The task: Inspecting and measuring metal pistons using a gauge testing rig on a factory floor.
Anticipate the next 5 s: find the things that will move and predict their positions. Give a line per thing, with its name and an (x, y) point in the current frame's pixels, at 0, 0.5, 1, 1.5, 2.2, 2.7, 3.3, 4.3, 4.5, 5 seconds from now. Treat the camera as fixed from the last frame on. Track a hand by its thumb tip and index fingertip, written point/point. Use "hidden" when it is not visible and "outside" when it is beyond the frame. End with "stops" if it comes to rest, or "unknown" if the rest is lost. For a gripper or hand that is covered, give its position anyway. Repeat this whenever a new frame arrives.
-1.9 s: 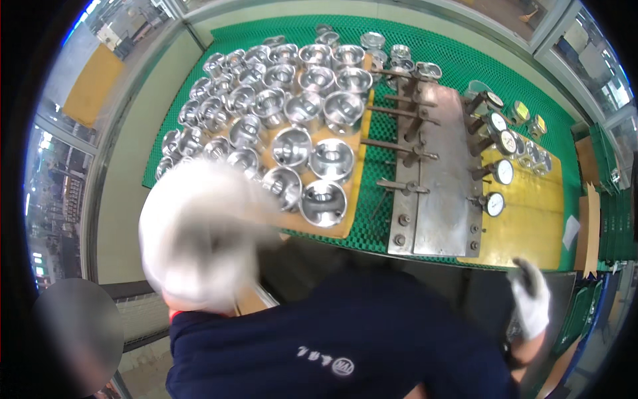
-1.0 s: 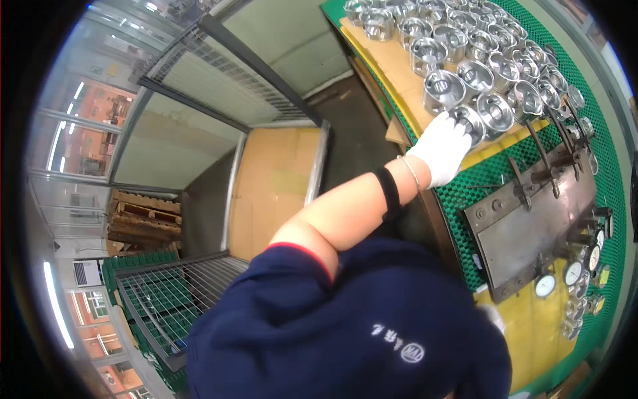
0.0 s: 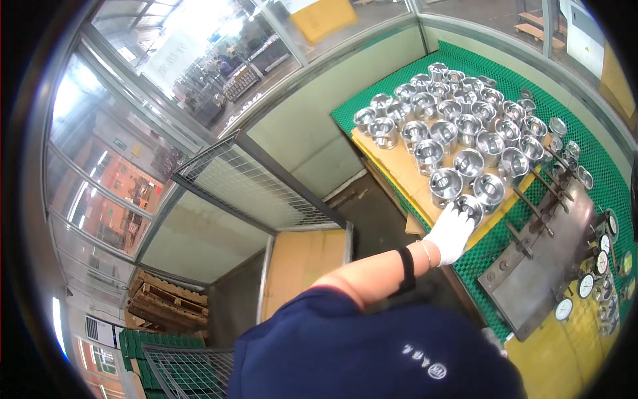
shiny metal piston: (467, 210) (468, 211) (466, 213) (429, 207) (536, 289) (532, 285) (545, 278) (569, 332) (590, 346) (592, 350)
left hand: (466, 245)/(469, 224) (466, 245)/(471, 223) (466, 233)/(467, 226) (428, 201)/(422, 190) (516, 297)/(526, 286) (510, 296)/(548, 265) (528, 291)/(561, 257) (545, 286)/(569, 266) (522, 225)/(535, 193) (435, 187)/(430, 171)
right hand: (473, 340)/(475, 340) (466, 310)/(471, 312) (482, 348)/(488, 347) (544, 378)/(541, 383) (515, 308)/(562, 272) (518, 299)/(553, 267) (515, 312)/(535, 299) (567, 341)/(578, 323) (592, 352)/(593, 342) (593, 352)/(592, 349)

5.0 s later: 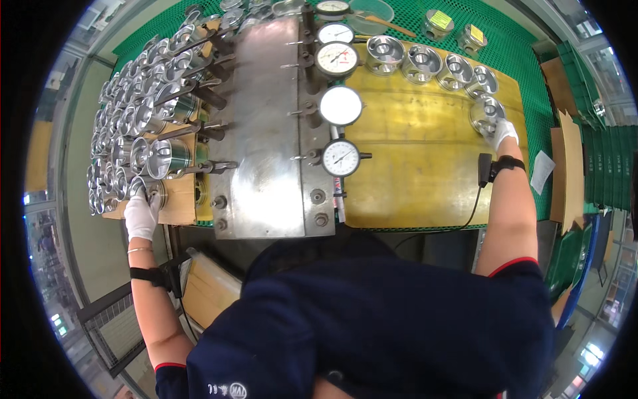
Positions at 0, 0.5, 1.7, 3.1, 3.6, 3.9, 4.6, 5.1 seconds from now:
shiny metal piston: (148, 192) (162, 209) (278, 151) (469, 106) (460, 106) stops
shiny metal piston: (167, 158) (167, 158) (167, 158) (169, 176) (232, 202) (256, 189) (273, 153) (270, 149)
left hand: (155, 193)/(143, 186) (140, 197)/(156, 191) (275, 184)/(253, 122) (176, 172)/(165, 168) (189, 207)/(218, 190) (234, 217)/(227, 171) (276, 185)/(253, 124) (278, 183)/(251, 119)
right hand: (491, 116)/(487, 113) (395, 149)/(388, 122) (291, 211)/(312, 165) (462, 122)/(474, 113) (254, 239)/(250, 149) (262, 212)/(242, 148) (290, 210)/(313, 164) (285, 209)/(312, 161)

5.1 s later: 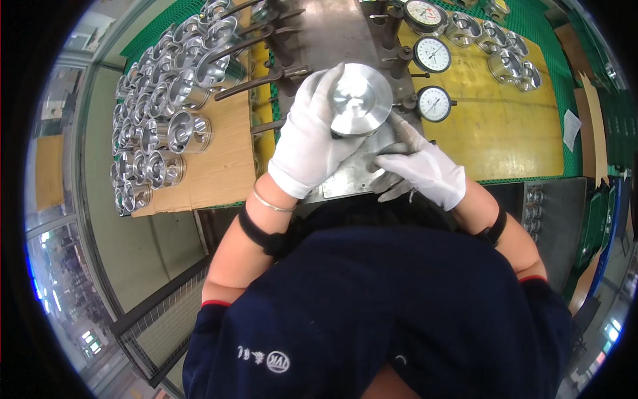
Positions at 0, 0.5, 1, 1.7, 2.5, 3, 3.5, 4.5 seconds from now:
shiny metal piston: (357, 100) (440, 137) (479, 64) (481, 57) stops
shiny metal piston: (188, 132) (188, 132) (187, 133) (339, 152) (359, 102) (357, 101) (508, 126) hidden
left hand: (366, 135)/(343, 65) (345, 160)/(340, 98) (196, 150)/(183, 142) (284, 134)/(318, 133) (364, 138)/(347, 67) (366, 138)/(344, 67) (326, 144)/(334, 101) (164, 156)/(163, 142)
right hand: (377, 161)/(388, 116) (451, 150)/(440, 114) (476, 68)/(473, 67) (349, 200)/(346, 91) (382, 164)/(387, 121) (381, 167)/(388, 119) (518, 117)/(486, 85) (500, 103)/(498, 95)

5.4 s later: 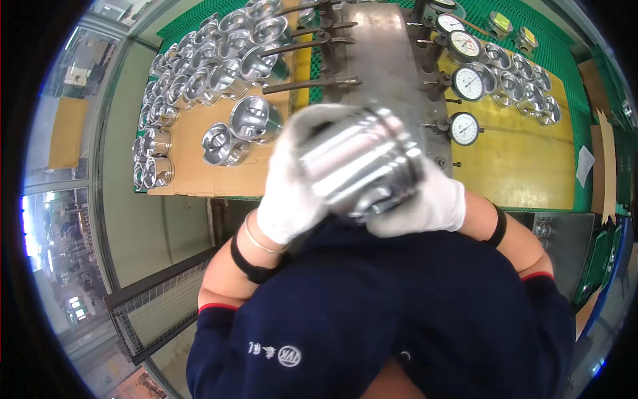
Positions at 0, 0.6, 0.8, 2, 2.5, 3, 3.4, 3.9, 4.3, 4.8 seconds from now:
shiny metal piston: (361, 165) (400, 134) (403, 121) (515, 133) (548, 146) (554, 138) stops
shiny metal piston: (223, 144) (223, 144) (223, 144) hidden (228, 141) (349, 149) (393, 143) (399, 117) (400, 115) (515, 140)
left hand: (363, 174)/(349, 110) (393, 165)/(388, 98) (398, 154)/(392, 85) (294, 108)/(281, 73) (231, 146)/(216, 137) (305, 163)/(307, 145) (378, 171)/(380, 110) (397, 151)/(392, 84) (399, 149)/(392, 83) (293, 108)/(288, 78)
right hand: (374, 216)/(366, 116) (415, 181)/(423, 125) (410, 184)/(419, 146) (520, 147)/(513, 132) (548, 145)/(549, 145) (441, 175)/(446, 95) (392, 167)/(390, 101) (410, 179)/(419, 138) (411, 179)/(421, 132) (525, 147)/(515, 127)

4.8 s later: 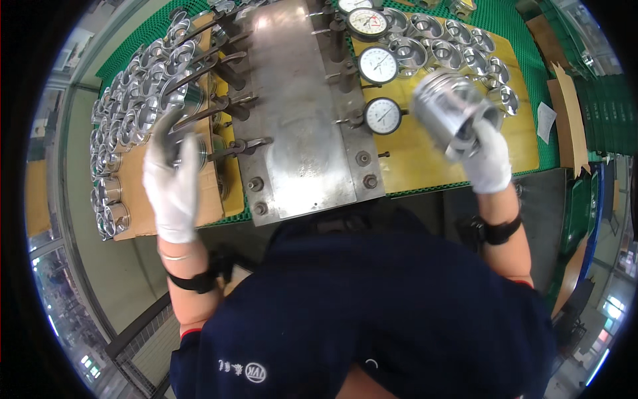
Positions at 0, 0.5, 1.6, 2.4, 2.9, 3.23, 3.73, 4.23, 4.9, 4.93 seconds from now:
shiny metal piston: (454, 112) (481, 99) (470, 98) stops
shiny metal piston: (189, 152) (181, 172) (304, 141) (307, 121) (473, 100) (463, 92) hidden hidden hidden hidden
shiny metal piston: (116, 219) (116, 219) (116, 219) (116, 219) (120, 220) (122, 220) (124, 221) (139, 210) (184, 197) (184, 197)
shiny metal piston: (108, 190) (108, 190) (108, 190) (108, 190) (108, 190) (108, 190) (117, 191) (128, 180) (180, 150) (180, 150)
shiny metal piston: hidden hidden hidden hidden hidden hidden hidden (124, 221) (156, 198) (156, 198)
shiny metal piston: hidden hidden hidden hidden hidden hidden (100, 203) (109, 193) (150, 155) (150, 155)
left hand: (196, 144)/(185, 115) (189, 167)/(178, 167) (308, 171)/(283, 107) (317, 155)/(286, 88) (224, 175)/(217, 135) (131, 211)/(118, 204) (117, 213)/(109, 197) (132, 200)/(124, 188) (109, 153)/(100, 147) (104, 156)/(96, 151)
right hand: (465, 118)/(452, 97) (486, 98)/(481, 98) (335, 187)/(337, 136) (332, 184)/(343, 134) (475, 119)/(470, 98) (466, 90)/(461, 90) (479, 114)/(479, 116) (491, 149)/(488, 151) (490, 162)/(488, 160) (490, 166)/(487, 164)

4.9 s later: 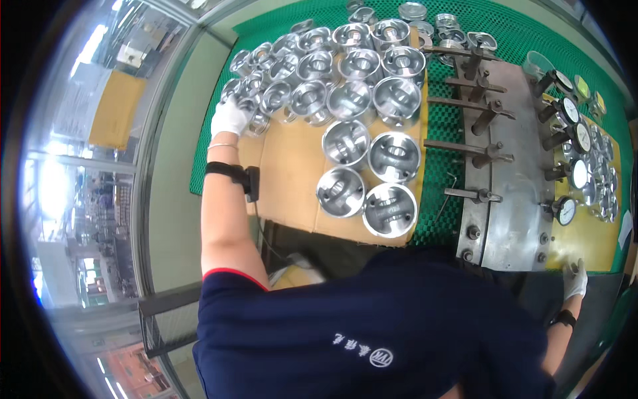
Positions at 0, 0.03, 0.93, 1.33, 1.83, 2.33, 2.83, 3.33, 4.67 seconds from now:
shiny metal piston: (255, 124) (256, 123) (258, 131) (260, 122) (255, 146) (299, 180) stops
shiny metal piston: hidden hidden (253, 99) (257, 87) (252, 112) (302, 144) (308, 142) stops
shiny metal piston: hidden hidden (227, 100) (237, 86) (226, 117) (270, 139) stops
shiny metal piston: hidden hidden hidden hidden (229, 143) (264, 180) (291, 224) (528, 229) (529, 195)
left hand: (258, 105)/(246, 93) (247, 105)/(236, 95) (251, 122)/(244, 107) (253, 108)/(250, 92) (245, 133)/(240, 118) (295, 174)/(291, 146) (260, 205)/(241, 174) (486, 241)/(515, 199) (521, 220)/(542, 172)
right hand: (581, 260)/(579, 257) (580, 263)/(577, 261) (575, 273)/(577, 267) (572, 295)/(573, 291) (571, 272)/(573, 265) (584, 241)/(581, 236) (575, 226)/(572, 201) (520, 245)/(540, 187) (525, 254)/(529, 214)

